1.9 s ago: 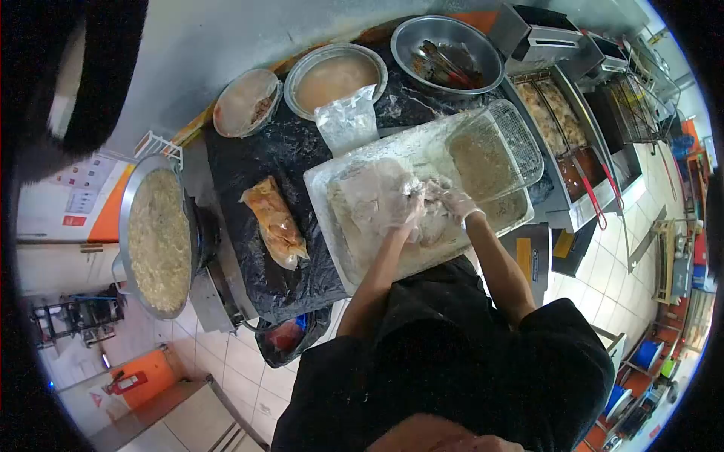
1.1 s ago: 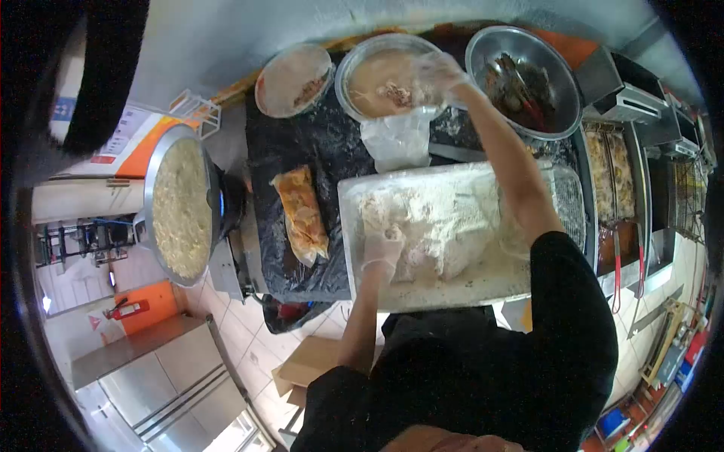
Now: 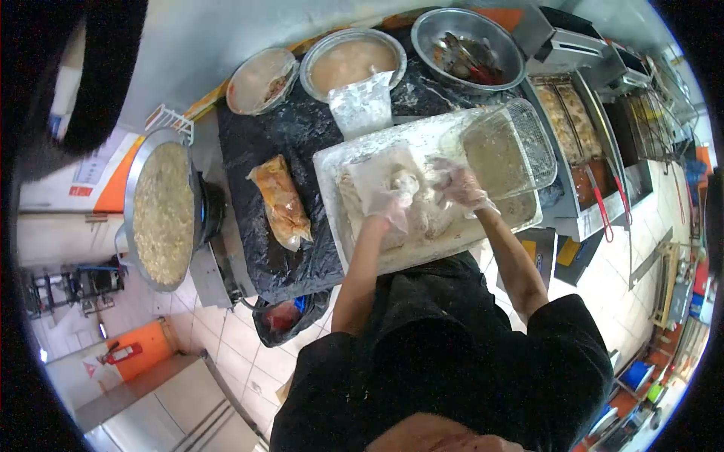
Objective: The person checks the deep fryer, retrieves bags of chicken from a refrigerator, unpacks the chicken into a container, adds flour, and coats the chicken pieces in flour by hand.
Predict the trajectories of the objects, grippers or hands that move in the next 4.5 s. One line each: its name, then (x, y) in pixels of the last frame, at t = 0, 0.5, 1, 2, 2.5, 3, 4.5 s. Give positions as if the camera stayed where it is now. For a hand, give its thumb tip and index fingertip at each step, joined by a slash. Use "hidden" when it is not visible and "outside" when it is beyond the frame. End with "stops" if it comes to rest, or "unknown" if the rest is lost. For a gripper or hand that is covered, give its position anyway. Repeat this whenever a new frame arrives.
floured chicken piece: (404, 182) (460, 147) (343, 55) hidden hidden hidden hidden
floured chicken piece: hidden hidden hidden (383, 193) (453, 168) (354, 56) hidden
left hand: (402, 191)/(399, 182) (398, 218)/(373, 214) (401, 239)/(388, 245) (385, 194)/(378, 193) (411, 185)/(401, 176) (417, 211)/(403, 213) (393, 220)/(387, 210)
right hand: (431, 184)/(431, 167) (451, 152)/(450, 143) (347, 50)/(347, 47) (434, 194)/(439, 187) (447, 168)/(448, 156) (363, 52)/(365, 46) (394, 58)/(388, 46)

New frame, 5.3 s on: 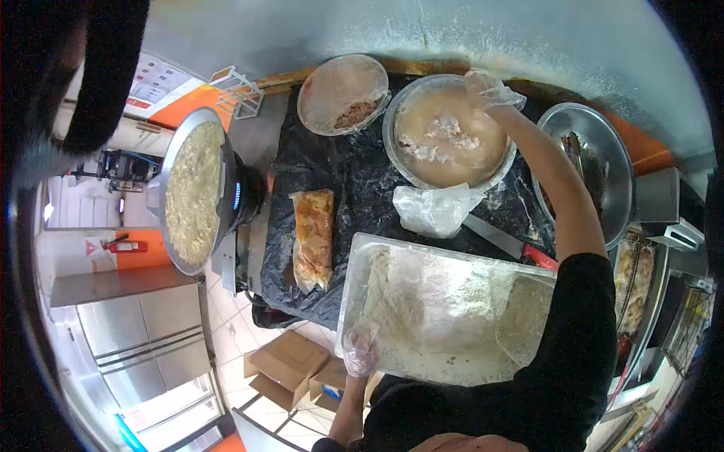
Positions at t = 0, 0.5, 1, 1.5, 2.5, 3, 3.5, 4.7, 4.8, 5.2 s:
round metal mesh strainer: (449, 133) (449, 130) (476, 104) (465, 107) (461, 116) (455, 126) (510, 315) (413, 388) (406, 394) (540, 282)
batch of raw chicken pieces: (441, 138) (457, 129) (468, 106) (466, 110) (471, 105) (475, 101) (562, 263) (452, 315) (447, 312) (447, 312)
gas burner valve knob: hidden hidden hidden hidden (247, 283) (247, 283) (247, 283) (228, 310) stops
left hand: (373, 345)/(370, 330) (374, 339)/(372, 329) (377, 341)/(371, 330) (379, 341)/(375, 332) (369, 341)/(360, 331) (373, 349)/(365, 339) (245, 311)/(246, 315) (238, 310)/(237, 316) (247, 313)/(244, 312) (304, 361)/(314, 349)
right hand: (472, 90)/(474, 88) (505, 114)/(500, 110) (529, 157)/(530, 150) (466, 165)/(474, 154) (456, 162)/(469, 138) (467, 197)/(489, 176) (532, 327)/(562, 305) (444, 369)/(462, 352) (440, 380)/(456, 360) (628, 266)/(641, 242)

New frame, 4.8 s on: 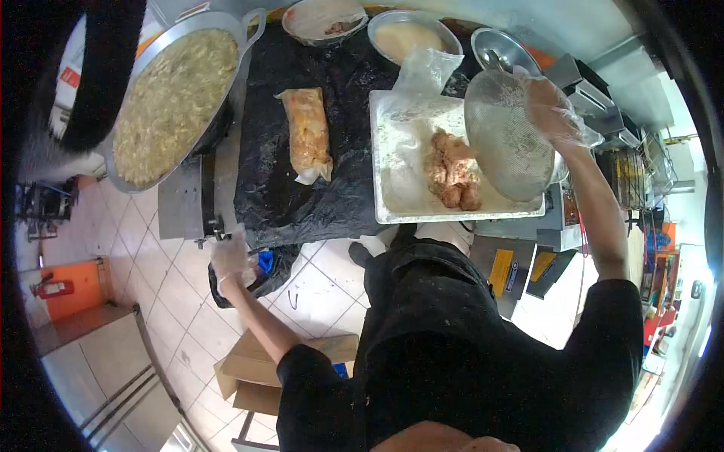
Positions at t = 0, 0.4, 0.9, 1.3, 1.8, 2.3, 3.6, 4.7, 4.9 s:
round metal mesh strainer: (509, 134) (526, 69) (433, 24) (416, 42) stops
clear plastic flour bag: (427, 73) (427, 73) (427, 73) (427, 73) (427, 73) (427, 73) (490, 129) (478, 147) (468, 129)
left hand: (240, 230)/(228, 243) (388, 177)/(385, 173) (429, 140)/(415, 139) (414, 129)/(408, 123) (422, 148)/(422, 136) (433, 149)/(417, 159) (513, 135)/(495, 102) (470, 161)/(475, 139) (455, 144)/(463, 122)
right hand: (527, 88)/(523, 82) (561, 56)/(560, 47) (457, 17)/(458, 14) (473, 137)/(470, 134) (488, 154)/(486, 150) (451, 39)/(452, 31) (498, 167)/(499, 162) (505, 174)/(505, 168) (500, 157)/(499, 154)

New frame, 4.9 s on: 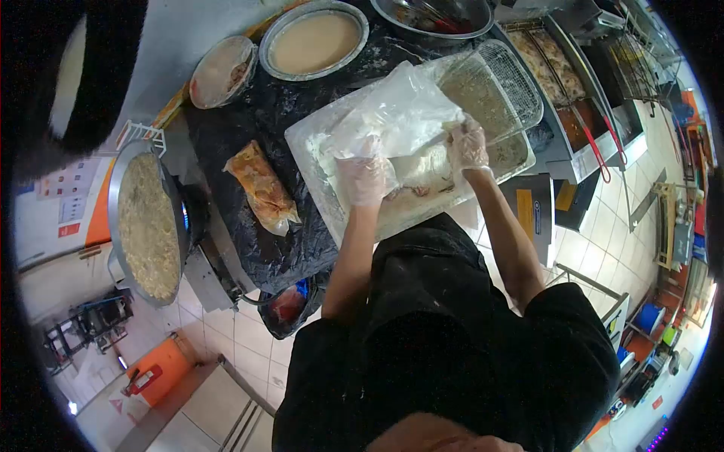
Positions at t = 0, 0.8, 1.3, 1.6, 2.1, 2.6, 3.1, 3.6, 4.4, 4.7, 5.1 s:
clear plastic flour bag: (396, 115) (351, 140) (318, 69) (319, 54) (304, 91) stops
batch of raw chicken pieces: (421, 175) (421, 175) (421, 175) (421, 175) (421, 175) (421, 175) (407, 152) (406, 151) (404, 155) (403, 163) (403, 155)
left hand: (377, 153)/(368, 131) (367, 147)/(378, 134) (344, 155)/(359, 143) (406, 163)/(387, 147) (391, 123)/(373, 114) (368, 153)/(362, 143) (355, 154)/(343, 152) (367, 146)/(352, 144) (360, 154)/(351, 163) (374, 157)/(382, 170) (396, 194)/(393, 191)
right hand: (446, 129)/(445, 124) (328, 119)/(343, 108) (314, 22)/(309, 6) (297, 32)/(296, 19) (391, 57)/(390, 59) (424, 116)/(417, 115) (418, 121)/(415, 110) (414, 132)/(405, 126) (426, 120)/(415, 116) (425, 155)/(410, 144) (423, 164)/(419, 159)

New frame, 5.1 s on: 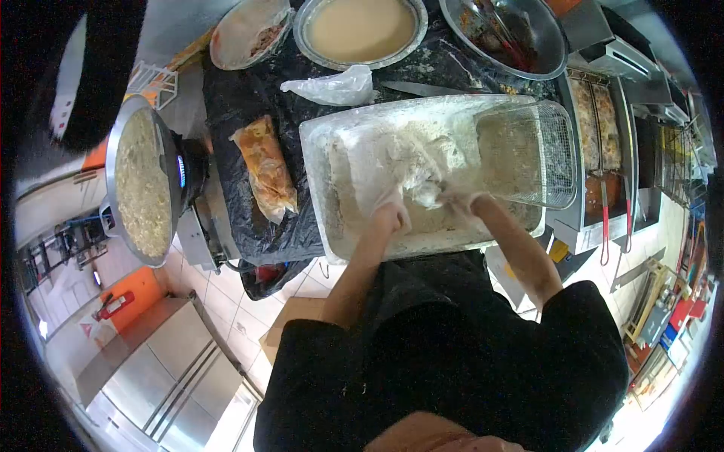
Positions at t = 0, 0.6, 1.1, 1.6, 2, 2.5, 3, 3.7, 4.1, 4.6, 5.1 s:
batch of raw chicken pieces: (419, 175) (415, 163) (411, 171) (411, 171) (408, 170) (412, 175) (405, 174) (402, 176) (402, 169) (386, 162) (387, 173)
left hand: (399, 210)/(398, 204) (389, 147)/(381, 152) (384, 137)/(372, 129) (387, 170)/(386, 159) (362, 136)/(364, 144) (385, 162)/(382, 162) (379, 148)/(364, 136) (384, 162)/(374, 148) (374, 193)/(366, 180) (386, 183)/(373, 167) (369, 148)/(352, 141)
right hand: (435, 203)/(432, 191) (433, 155)/(429, 151) (431, 149)/(427, 133) (429, 164)/(426, 155) (425, 153)/(419, 138) (427, 167)/(425, 158) (415, 160)/(412, 132) (403, 159)/(403, 148) (438, 183)/(436, 174) (413, 170)/(415, 145) (401, 151)/(392, 137)

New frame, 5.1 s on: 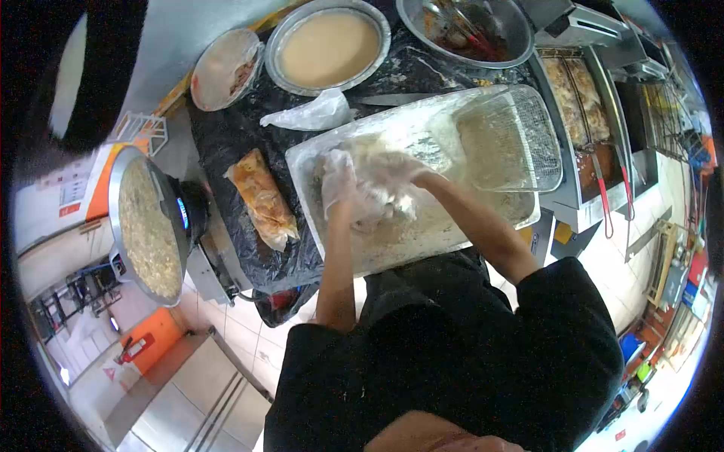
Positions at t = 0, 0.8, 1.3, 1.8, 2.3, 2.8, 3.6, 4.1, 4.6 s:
rectangular wire basket: (508, 139) (510, 136) (463, 146) (457, 162) (439, 135) outside outside stops
batch of raw chicken pieces: (376, 188) (359, 182) (353, 182) (344, 194) (357, 193) (357, 187) (370, 152) (359, 176) (378, 188)
left hand: (355, 166)/(338, 161) (412, 171)/(409, 165) (410, 188)/(405, 181) (375, 211)/(367, 204) (373, 209)/(365, 200) (376, 212)/(367, 203) (396, 154)/(389, 146) (410, 147)/(404, 133) (358, 181)/(345, 170)
right hand: (386, 164)/(376, 152) (502, 171)/(497, 175) (477, 181)/(482, 175) (483, 169)/(483, 165) (457, 123)/(454, 117) (498, 15)/(493, 2) (417, 45)/(399, 35) (456, 140)/(456, 133) (409, 183)/(411, 167)

